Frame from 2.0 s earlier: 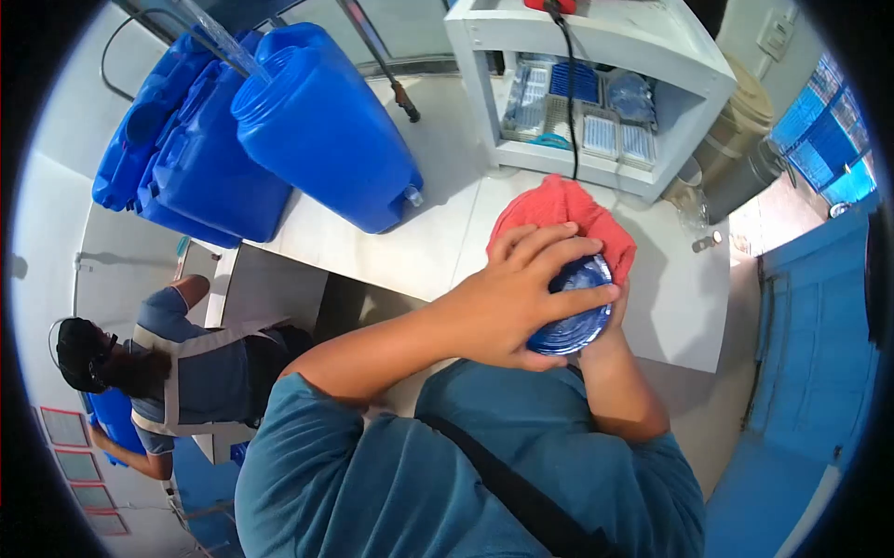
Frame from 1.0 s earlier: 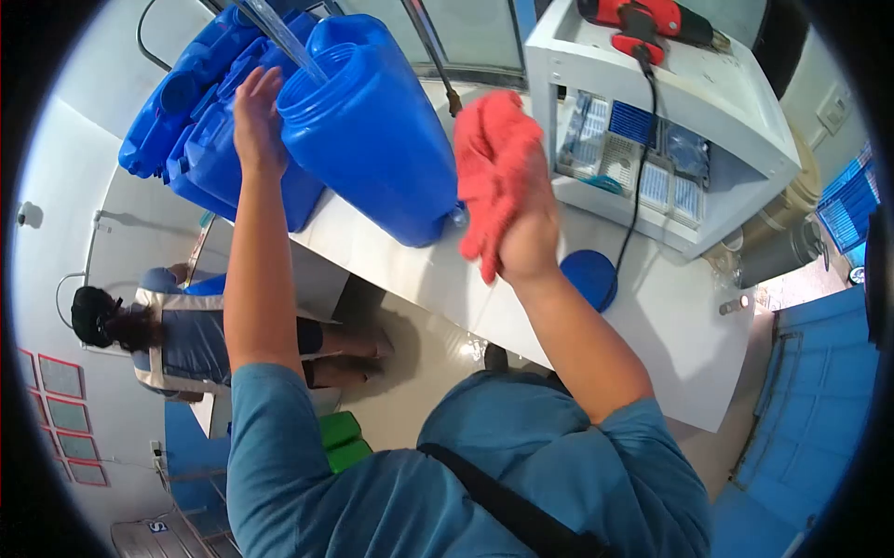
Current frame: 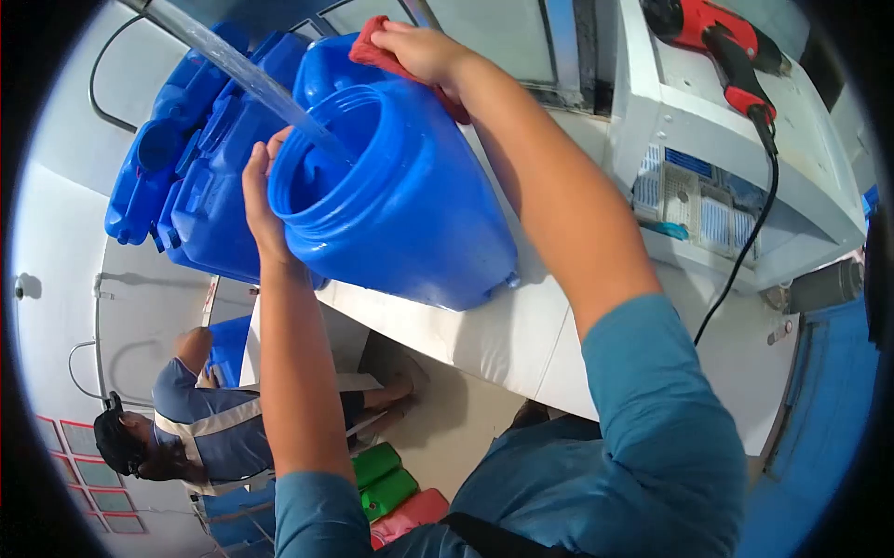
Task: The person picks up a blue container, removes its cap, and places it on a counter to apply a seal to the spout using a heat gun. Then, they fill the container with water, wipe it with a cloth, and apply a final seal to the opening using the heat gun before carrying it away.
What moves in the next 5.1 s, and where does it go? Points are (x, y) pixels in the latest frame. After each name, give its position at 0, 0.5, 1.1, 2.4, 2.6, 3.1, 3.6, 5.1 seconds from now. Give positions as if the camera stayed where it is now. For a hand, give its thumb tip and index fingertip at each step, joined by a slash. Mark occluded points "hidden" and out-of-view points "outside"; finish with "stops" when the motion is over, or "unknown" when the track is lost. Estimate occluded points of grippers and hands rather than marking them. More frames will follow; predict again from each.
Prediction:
red cloth: (384, 53) (511, 226) (418, 224) (499, 283) (482, 295) (455, 130) (423, 67) (332, 295)
left hand: (253, 146)/(301, 129) (256, 143)/(309, 126) (257, 141)/(312, 122) (266, 142)/(301, 129) (266, 142)/(302, 130) (264, 145)/(303, 129) (257, 144)/(311, 126) (258, 314)/(262, 232)
right hand: (378, 35)/(373, 35) (500, 172)/(475, 173) (385, 284)/(360, 226) (506, 254)/(503, 246) (487, 277)/(484, 272) (449, 115)/(424, 83) (422, 65)/(404, 71) (341, 299)/(337, 215)

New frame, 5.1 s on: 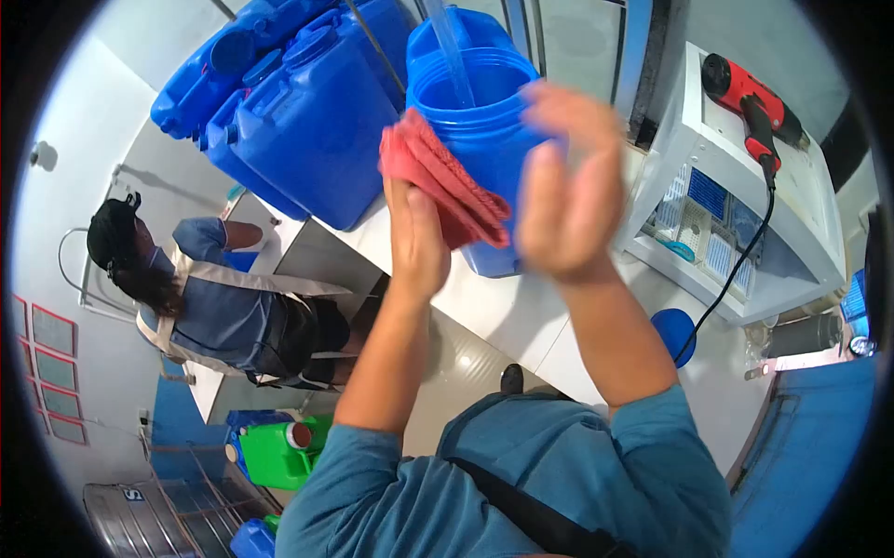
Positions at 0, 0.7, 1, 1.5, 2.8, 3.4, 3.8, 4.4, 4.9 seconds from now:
red cloth: (447, 181) (412, 82) (405, 78) (408, 97) (447, 241) (492, 282) (588, 275) (530, 93) (517, 50)
left hand: (388, 167)/(390, 119) (396, 62)/(408, 48) (404, 49)/(419, 41) (400, 61)/(429, 66) (420, 183)/(444, 173) (447, 265)/(467, 245) (460, 200)/(404, 124) (370, 91)/(421, 85) (372, 90)/(418, 86)
right hand: (510, 153)/(530, 101) (537, 129)/(548, 85) (534, 131)/(547, 83) (540, 135)/(551, 85) (540, 135)/(552, 89) (563, 153)/(567, 118) (612, 262)/(591, 246) (536, 80)/(509, 62) (524, 48)/(501, 54)

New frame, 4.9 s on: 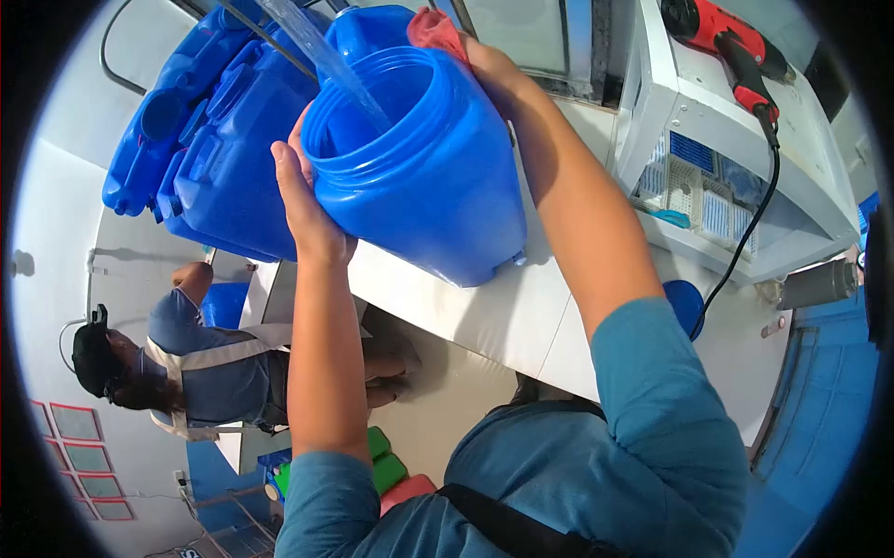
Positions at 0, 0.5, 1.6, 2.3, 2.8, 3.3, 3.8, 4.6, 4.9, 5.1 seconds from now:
red cloth: (437, 36) (525, 200) (502, 94) (765, 424) (763, 464) outside (745, 552) hidden hidden hidden
left hand: (267, 147)/(328, 115) (269, 144)/(328, 107) (271, 155)/(320, 125) (717, 442)/(744, 355) (762, 471)/(764, 471) outside outside/(740, 551) unknown
right hand: (443, 33)/(422, 45) (528, 158)/(502, 143) (519, 68)/(497, 72) (794, 422)/(790, 383) (731, 473)/(771, 461) outside (742, 553)/(747, 552) unknown

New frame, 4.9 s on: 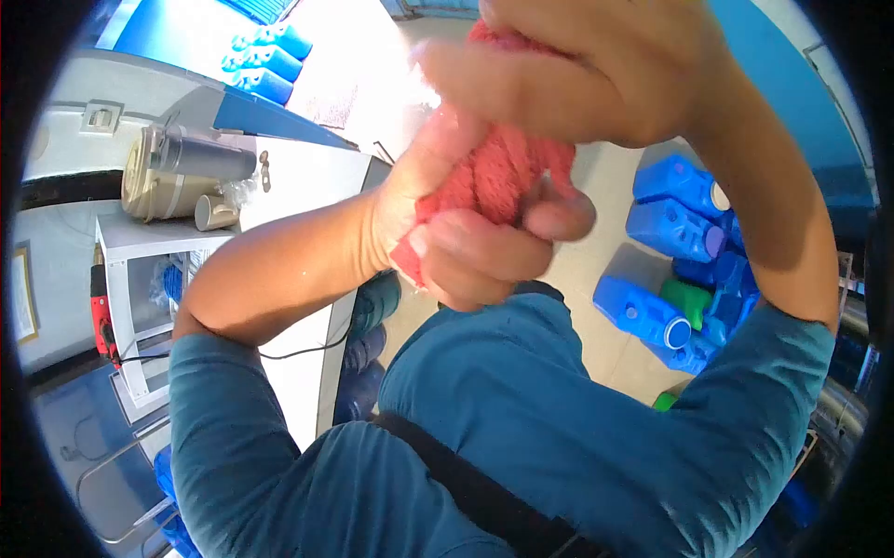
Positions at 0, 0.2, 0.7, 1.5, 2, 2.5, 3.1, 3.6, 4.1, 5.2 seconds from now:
red cloth: (500, 160) (498, 133) (517, 97) (499, 105) (509, 97) (473, 88) (453, 84) (459, 105) (454, 68) (431, 35)
left hand: (458, 78)/(537, 220) (289, 42)/(489, 212) (551, 165)/(528, 192) (473, 124)/(466, 90) (502, 111)/(499, 86) (430, 73)/(467, 97) (482, 138)/(454, 125) (441, 123)/(438, 97) (453, 98)/(440, 80) (478, 65)/(458, 74)
right hand: (495, 47)/(468, 50) (496, 1)/outside (584, 59)/(586, 41) (492, 147)/(487, 125) (522, 144)/(509, 117) (496, 106)/(468, 115) (478, 60)/(487, 52) (457, 142)/(453, 116) (479, 87)/(461, 52) (459, 22)/(463, 5)

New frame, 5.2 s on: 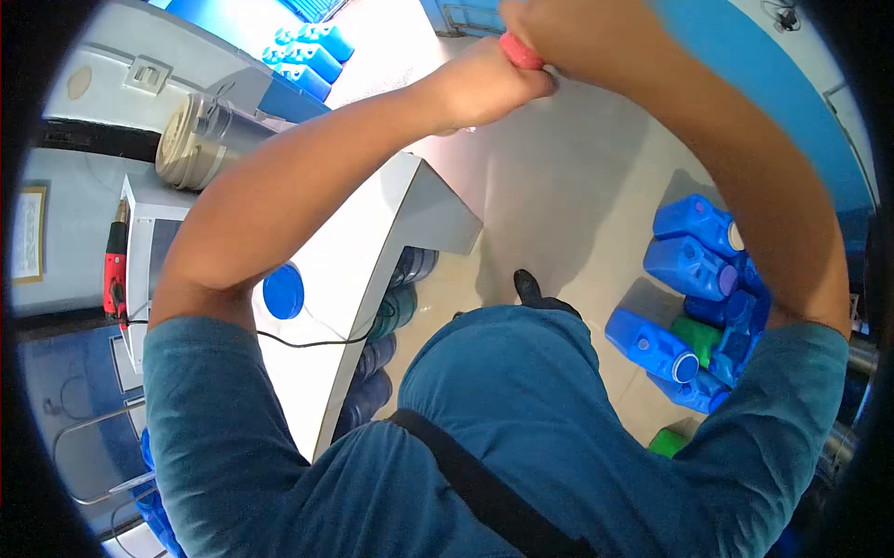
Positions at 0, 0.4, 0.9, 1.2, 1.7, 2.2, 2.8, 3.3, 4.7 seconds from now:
red cloth: (520, 52) (515, 93) (506, 127) (501, 68) (298, 271) (231, 438) (206, 467) (176, 414) (210, 443)
left hand: (558, 85)/(537, 91) (516, 112)/(499, 104) (495, 146)/(486, 129) (465, 108)/(419, 66) (270, 287)/(246, 275) (231, 445)/(231, 441) (214, 487)/(209, 484) (193, 414)/(195, 400) (206, 449)/(199, 413)
right hand: (547, 45)/(551, 31) (525, 99)/(529, 92) (509, 133)/(510, 122) (491, 98)/(500, 90) (298, 217)/(324, 197) (209, 426)/(205, 405) (180, 454)/(186, 452) (180, 423)/(179, 418) (216, 454)/(193, 450)

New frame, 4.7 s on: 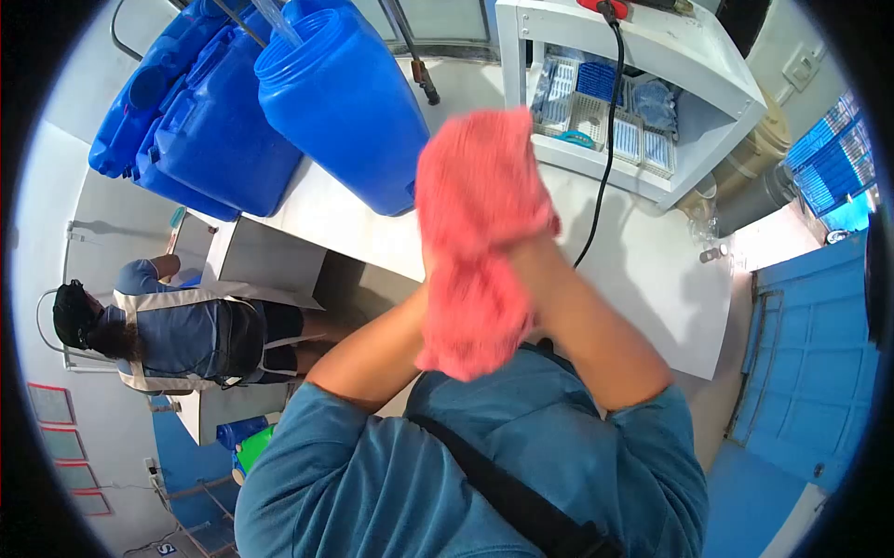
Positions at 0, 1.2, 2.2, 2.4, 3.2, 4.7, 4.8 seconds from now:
round blue cap: hidden hidden (462, 107) (468, 197) (487, 145) (486, 210) (498, 218)
red cloth: (479, 237) (505, 181) (479, 196) (509, 200) (545, 190) (633, 278) (640, 263)
left hand: (426, 187)/(472, 150) (432, 170)/(476, 108) (390, 109)/(441, 56) (492, 198)/(499, 101) (511, 200)/(503, 67) (449, 177)/(476, 164) (467, 191)/(488, 180)
right hand: (445, 239)/(434, 178) (455, 271)/(438, 199) (436, 261)/(414, 193) (456, 232)/(446, 155) (457, 256)/(477, 168) (649, 246)/(598, 206) (660, 218)/(602, 187)

